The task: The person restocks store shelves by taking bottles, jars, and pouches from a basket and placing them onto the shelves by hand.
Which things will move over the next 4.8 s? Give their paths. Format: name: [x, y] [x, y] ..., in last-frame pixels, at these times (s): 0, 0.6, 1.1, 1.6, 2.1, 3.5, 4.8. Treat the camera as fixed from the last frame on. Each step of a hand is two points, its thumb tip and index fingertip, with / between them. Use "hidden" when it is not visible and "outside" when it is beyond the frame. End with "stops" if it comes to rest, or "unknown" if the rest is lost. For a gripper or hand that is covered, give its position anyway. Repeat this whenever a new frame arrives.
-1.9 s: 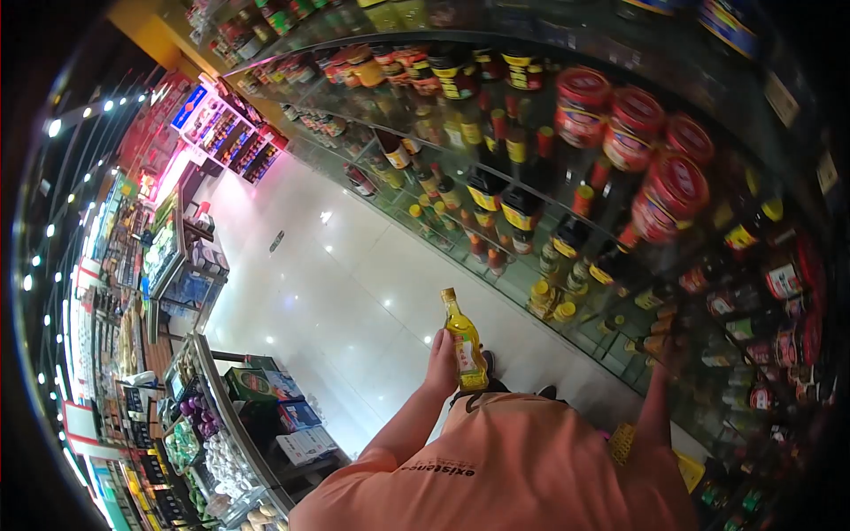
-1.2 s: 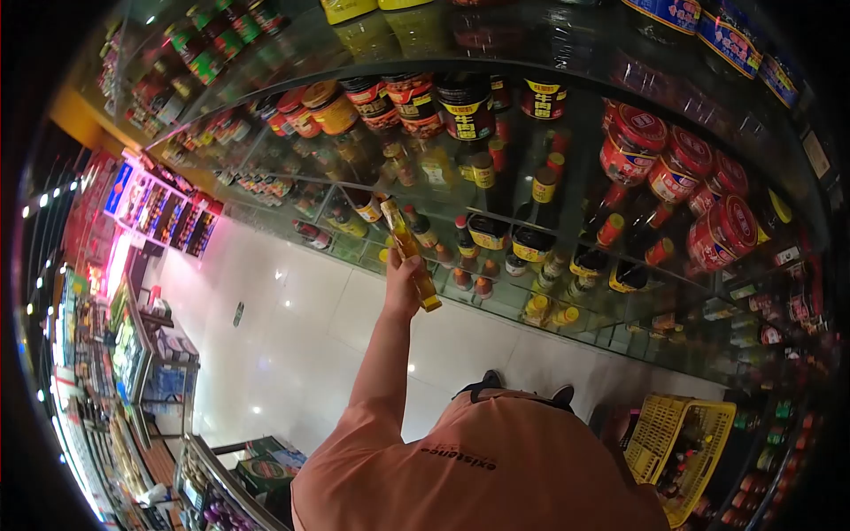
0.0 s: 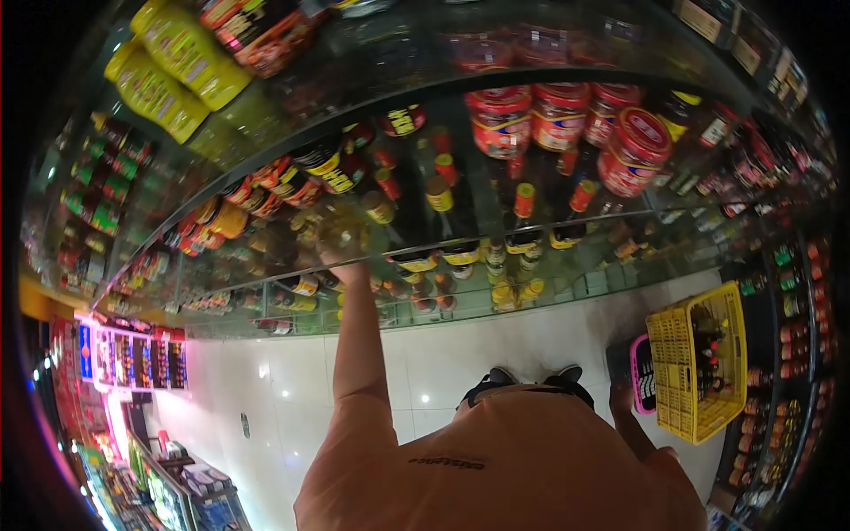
dark bottle with green label and tan cap: hidden [700, 374] [700, 374] [708, 373] [758, 374] [650, 370] [573, 421]
brown bottle with tan label and tan cap: hidden hidden hidden hidden hidden [720, 386] [679, 322]
left hand: [356, 227]/[327, 223] [433, 335]/[425, 331] [542, 425]/[544, 419] [603, 398]/[597, 394] [710, 365]/[709, 352] [680, 373]/[667, 367] [575, 428]/[590, 416]
right hand: [616, 383]/[617, 384] [643, 383]/[642, 384] [720, 371]/[728, 369] [720, 368]/[722, 371] [762, 381]/[763, 375] [736, 387]/[734, 389] [689, 306]/[689, 302]

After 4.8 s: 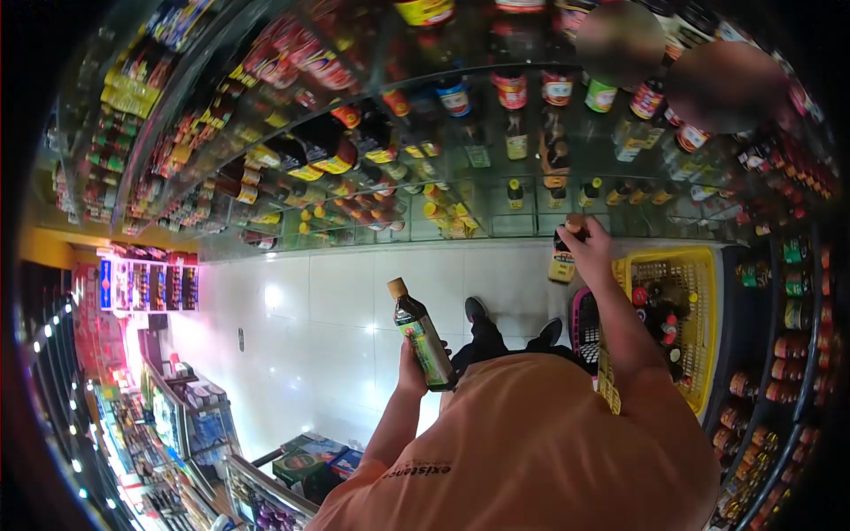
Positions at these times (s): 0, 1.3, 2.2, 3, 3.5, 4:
dark bottle with green label and tan cap: [424, 337] [335, 307] [415, 308] [507, 357] [492, 203] [481, 167]
brown bottle with tan label and tan cap: [564, 255] [532, 155] [557, 165] stops
left hand: [402, 338]/[433, 334] [306, 303]/[333, 295] [391, 307]/[420, 311] [495, 384]/[494, 348] [360, 350]/[360, 351] [364, 359]/[366, 358]
right hand: [561, 231]/[568, 228] [512, 143]/[517, 134] [520, 373]/[523, 366] [501, 382]/[511, 362] [480, 212]/[496, 199] [461, 172]/[474, 160]

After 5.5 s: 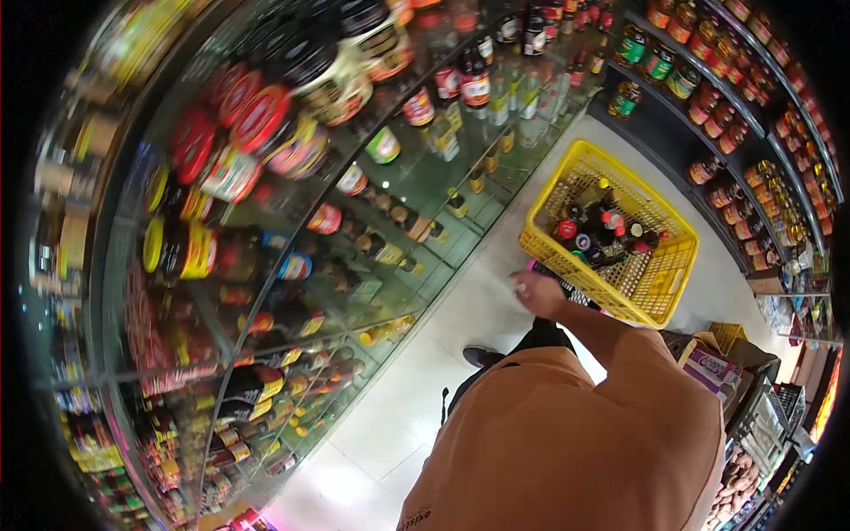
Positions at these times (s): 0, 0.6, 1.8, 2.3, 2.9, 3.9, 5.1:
red-capped dark sauce bottle with white and orange label: [604, 228] [611, 216] [573, 240] [518, 325] [522, 319] [397, 436] [388, 416]
red-capped dark sauce bottle with red label: [614, 243] hidden hidden [610, 245] [651, 214] [520, 212] [377, 182]
left hand: [441, 446]/[439, 443] [483, 404]/[479, 403] [542, 232]/[556, 232] [482, 323]/[498, 314] [490, 316]/[506, 307] [371, 430]/[386, 415] [367, 423]/[376, 401]
right hand: [520, 295]/[512, 278] [605, 223]/[603, 210] [640, 189]/[636, 185] [609, 236]/[616, 225] [669, 188]/[666, 191] [519, 191]/[533, 174] [353, 167]/[345, 148]

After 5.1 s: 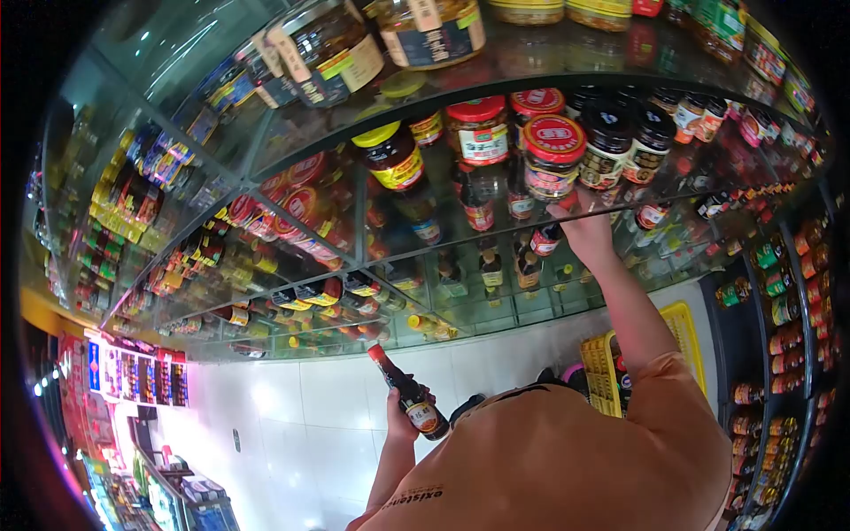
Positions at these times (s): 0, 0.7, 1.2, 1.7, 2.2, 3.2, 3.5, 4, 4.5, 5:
red-capped dark sauce bottle with white and orange label: [413, 397] [399, 378] [570, 348] [714, 230] [694, 197] [685, 197] stops
dark jar with blue lid and blue label: [627, 381] [627, 381] [627, 381] [627, 381] [627, 381] [627, 381] [627, 381] [627, 381] [636, 374] [660, 369]
left hand: [392, 390]/[410, 379] [358, 369]/[394, 357] [551, 353]/[553, 314] [499, 361]/[498, 351] [433, 427]/[425, 426] [439, 416]/[432, 413] [436, 429]/[435, 416] [463, 410]/[458, 404] [472, 408]/[466, 410] [568, 365]/[567, 352]
right hand: [553, 211]/[559, 193] [544, 252]/[553, 237] [560, 370]/[570, 340] [714, 232]/[726, 225] [695, 189]/[707, 189] [655, 211]/[675, 197] [698, 287]/[705, 280] [627, 379]/[644, 372] [635, 376]/[647, 372] [671, 378]/[679, 355]

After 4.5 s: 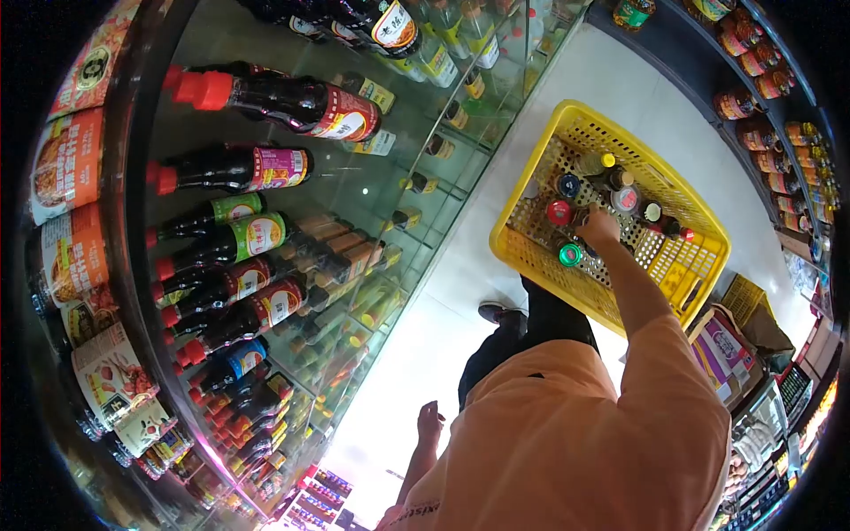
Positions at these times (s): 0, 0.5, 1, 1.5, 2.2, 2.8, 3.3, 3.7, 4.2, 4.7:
dark jar with blue lid and blue label: [583, 220] [587, 262] [468, 327] [448, 385] [397, 434] [358, 506] outside outside outside hidden
small jar with green lid: [571, 255] [571, 255] [571, 255] [566, 252] [524, 410] [421, 475] [479, 415] [491, 396] [474, 377] [371, 437]
left hand: [435, 404]/[436, 402] [455, 347]/[445, 330] [472, 354]/[460, 320] [442, 402]/[450, 376] [369, 447]/[396, 423] [355, 525]/[353, 491] outside outside outside [333, 472]/[335, 473]
right hand: [580, 232]/[593, 212] [609, 279]/[603, 228] [551, 242]/[547, 218] [556, 262]/[572, 239] [553, 435]/[547, 359] [394, 463]/[397, 450] [458, 408]/[464, 395] [468, 384]/[469, 366] [444, 359]/[451, 360] [341, 420]/[348, 410]

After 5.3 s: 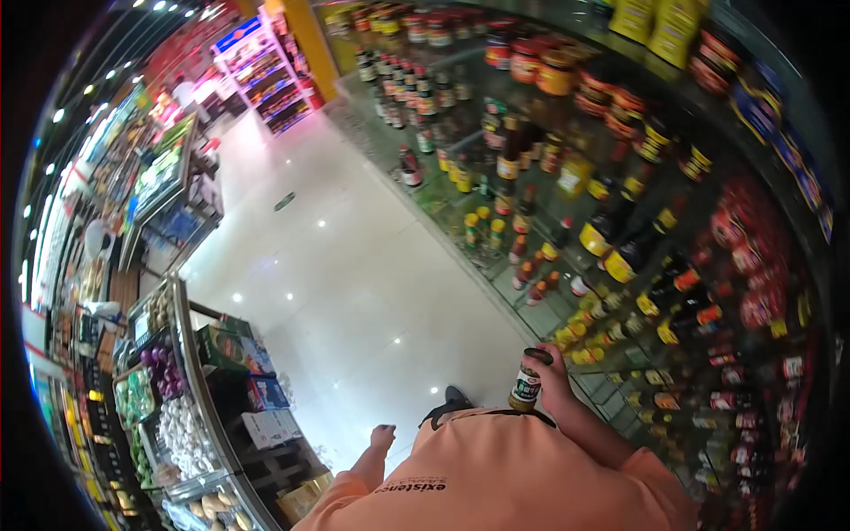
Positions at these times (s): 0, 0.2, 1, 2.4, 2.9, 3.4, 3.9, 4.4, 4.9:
small jar with green lid: [529, 380] [472, 350] [383, 224] [314, 112] [343, 68] [351, 67] stops
left hand: [394, 427]/[393, 429] [377, 406]/[376, 408] [369, 238]/[359, 229] [315, 106]/[314, 107] [345, 68]/[341, 67] [353, 66]/[347, 65] [351, 71]/[341, 67] [335, 165]/[336, 169] [385, 172]/[385, 175]
right hand: [527, 359]/[537, 347] [463, 341]/[477, 318] [372, 218]/[385, 207] [370, 160]/[377, 160] [395, 197]/[401, 200] [366, 197]/[370, 201] [356, 204]/[358, 207] [346, 215]/[348, 219] [342, 274]/[346, 275]

